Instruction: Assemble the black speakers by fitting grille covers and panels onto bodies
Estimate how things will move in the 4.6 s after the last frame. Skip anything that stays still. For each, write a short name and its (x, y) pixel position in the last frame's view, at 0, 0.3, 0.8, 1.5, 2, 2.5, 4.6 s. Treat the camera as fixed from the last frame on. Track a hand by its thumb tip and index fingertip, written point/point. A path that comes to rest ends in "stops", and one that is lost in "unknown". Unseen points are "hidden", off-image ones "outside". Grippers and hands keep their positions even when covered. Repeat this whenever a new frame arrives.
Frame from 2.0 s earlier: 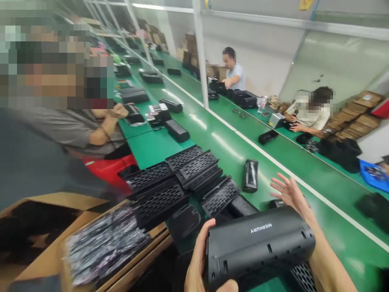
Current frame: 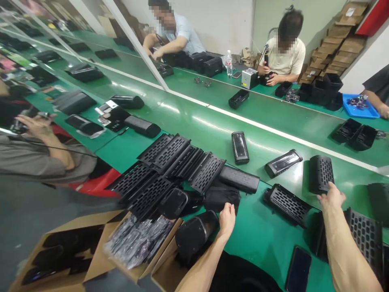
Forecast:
black speaker body: (321, 174) (352, 189) stops
black slotted grille cover: (288, 204) (288, 204) (288, 204) (286, 205) (285, 214) (283, 230) (269, 250)
black mesh cloth sheet: (222, 197) (232, 203) (283, 213) (290, 213) (293, 228) (292, 239) (274, 250)
left hand: (232, 206)/(233, 211) (239, 212)/(238, 220) (261, 203)/(263, 203) (276, 197)/(273, 187) (273, 204)/(269, 197) (270, 212)/(265, 212) (270, 219)/(280, 240)
right hand: (328, 178)/(337, 179) (253, 215)/(255, 207) (300, 208)/(296, 208) (304, 208)/(306, 208) (307, 215)/(309, 220) (308, 230)/(308, 235) (290, 211)/(287, 211)

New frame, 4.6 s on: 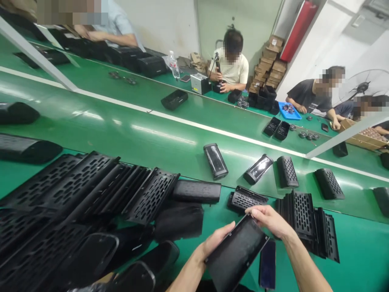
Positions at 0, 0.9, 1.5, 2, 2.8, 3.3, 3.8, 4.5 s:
black speaker body: (258, 169) (251, 157) (246, 243) (223, 251) (240, 219) (269, 249) (255, 232) (249, 239)
black slotted grille cover: (237, 253) (206, 210) (226, 219) (217, 242) (237, 232) (270, 202) hidden hidden
black mesh cloth sheet: (237, 254) (207, 211) hidden hidden hidden hidden hidden hidden
left hand: (235, 221)/(246, 238) (187, 199)/(219, 195) (213, 208)/(235, 203) (206, 228)/(235, 200) (219, 218)/(231, 172) (225, 243)/(228, 167) (222, 225)/(227, 182) (218, 239)/(215, 195)
right hand: (251, 207)/(250, 207) (256, 151)/(257, 151) (257, 222)/(265, 178) (238, 228)/(245, 183) (257, 231)/(294, 207) (286, 247)/(309, 213) (264, 221)/(271, 188) (271, 243)/(278, 208)

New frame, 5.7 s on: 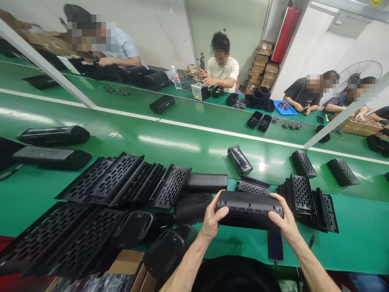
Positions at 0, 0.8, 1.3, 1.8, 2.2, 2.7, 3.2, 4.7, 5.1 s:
black speaker body: (249, 211) (250, 208) (265, 146) (273, 153) stops
black slotted grille cover: (249, 203) (250, 197) (267, 146) (275, 152) stops
black slotted grille cover: (253, 187) (253, 187) (253, 187) (253, 187) (253, 187) (253, 187) (251, 192) (248, 204) (249, 205)
black mesh cloth sheet: (192, 208) (192, 208) (192, 208) (197, 206) (228, 194) (254, 190) (252, 189) (249, 203) (250, 202)
left hand: (225, 208)/(224, 191) (226, 208)/(226, 191) (212, 206)/(212, 214) (212, 210)/(212, 217) (233, 200)/(232, 205) (241, 184)/(239, 183) (240, 185)/(237, 186) (233, 197)/(234, 195) (232, 199)/(234, 194)
right hand: (270, 212)/(270, 195) (272, 230)/(273, 202) (275, 154)/(274, 154) (269, 162)/(271, 160) (233, 193)/(234, 200) (264, 190)/(264, 193) (263, 189)/(265, 189) (266, 194)/(266, 192) (266, 196)/(266, 192)

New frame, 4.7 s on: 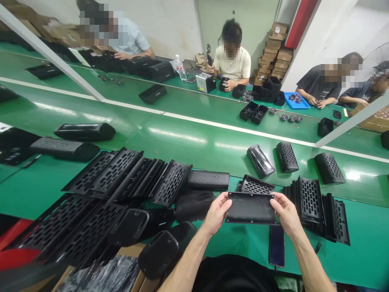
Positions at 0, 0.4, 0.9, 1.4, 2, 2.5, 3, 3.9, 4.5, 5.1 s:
black speaker body: (260, 161) (260, 161) (260, 161) (262, 158) (266, 155) (284, 176) (250, 210) (235, 209) (260, 198) (266, 219)
black slotted grille cover: (250, 208) (250, 209) (250, 212) (233, 211) (216, 196) (218, 199) (228, 214) (237, 222) hidden hidden
black mesh cloth sheet: (250, 209) (251, 209) (250, 211) (232, 209) (210, 193) (210, 200) hidden hidden hidden hidden
left hand: (233, 200)/(235, 196) (232, 202)/(235, 195) (224, 200)/(230, 200) (226, 194)/(245, 205) (200, 185)/(228, 180) (201, 192)/(230, 186) (222, 215)/(242, 187) (227, 210)/(239, 175) (214, 194)/(207, 138) (215, 196)/(235, 152)
right hand: (270, 198)/(270, 195) (270, 201)/(270, 195) (271, 199)/(269, 202) (261, 162)/(262, 164) (263, 152)/(269, 149) (293, 176)/(271, 165) (254, 202)/(262, 160) (254, 208)/(265, 163) (275, 217)/(307, 193) (281, 236)/(342, 181)

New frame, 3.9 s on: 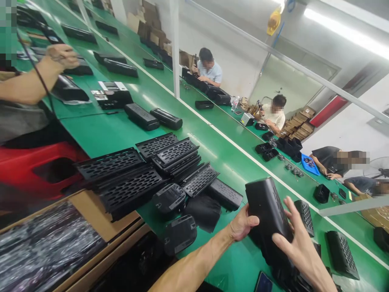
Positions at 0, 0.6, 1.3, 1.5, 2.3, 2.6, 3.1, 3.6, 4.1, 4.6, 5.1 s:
black speaker body: (271, 223) (286, 220) (290, 230) (276, 220) (266, 233) (261, 247) (258, 262) (258, 268) (254, 267) (247, 270) (243, 273)
black slotted grille cover: (258, 239) hidden hidden hidden hidden (261, 232) (259, 241) (257, 252) (255, 252) (249, 258) (243, 265)
left hand: (260, 222)/(267, 202) (262, 204)/(258, 166) (260, 206)/(272, 184) (261, 211)/(261, 189) (253, 227)/(252, 201) (249, 239)/(248, 211) (243, 273)/(246, 224) (238, 291)/(243, 224) (242, 249)/(241, 219) (234, 258)/(237, 221) (233, 249)/(235, 225)
right hand: (275, 233)/(290, 202) (291, 250)/(321, 239) (299, 261)/(350, 238) (281, 231)/(293, 209) (288, 254)/(293, 231) (279, 265)/(284, 245) (280, 287)/(282, 258) outside/(282, 262) outside/(284, 269) (271, 287)/(271, 265) (267, 283)/(263, 269)

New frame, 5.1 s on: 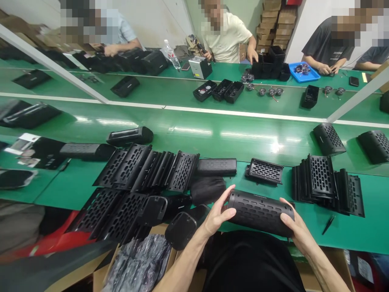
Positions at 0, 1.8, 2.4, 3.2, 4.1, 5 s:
black speaker body: (260, 213) (279, 137) stops
black slotted grille cover: (260, 206) (281, 135) stops
black slotted grille cover: (264, 172) (264, 172) (264, 172) (266, 171) (260, 188) (255, 203)
black mesh cloth sheet: (208, 190) (210, 191) (248, 182) (265, 177) (260, 190) (256, 203)
left hand: (234, 211)/(235, 186) (221, 193)/(223, 197) (239, 186)/(240, 185) (253, 171)/(250, 168) (245, 181)/(243, 184) (230, 198)/(235, 198)
right hand: (282, 212)/(279, 199) (284, 139)/(292, 137) (256, 174)/(254, 175) (279, 175)/(282, 175) (277, 182)/(278, 185) (275, 188)/(273, 188)

